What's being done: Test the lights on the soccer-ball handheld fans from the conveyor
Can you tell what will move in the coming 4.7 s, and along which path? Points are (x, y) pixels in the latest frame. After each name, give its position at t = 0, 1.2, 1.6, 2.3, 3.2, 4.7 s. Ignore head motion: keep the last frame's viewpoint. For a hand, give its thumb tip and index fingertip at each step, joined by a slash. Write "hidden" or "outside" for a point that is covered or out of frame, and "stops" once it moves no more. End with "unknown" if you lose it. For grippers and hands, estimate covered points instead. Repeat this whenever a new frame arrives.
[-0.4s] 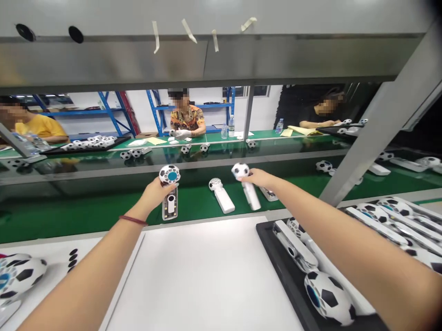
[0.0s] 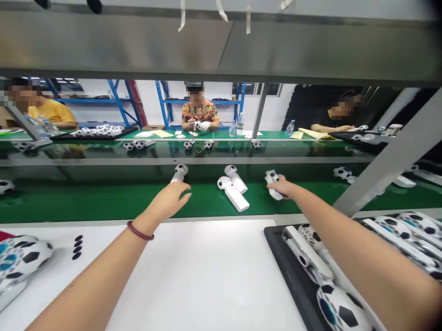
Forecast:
soccer-ball handheld fan: hidden (166, 267) (168, 271) (168, 272) (171, 272) (170, 277)
left hand: (190, 194)/(192, 191) (190, 190)/(186, 178) stops

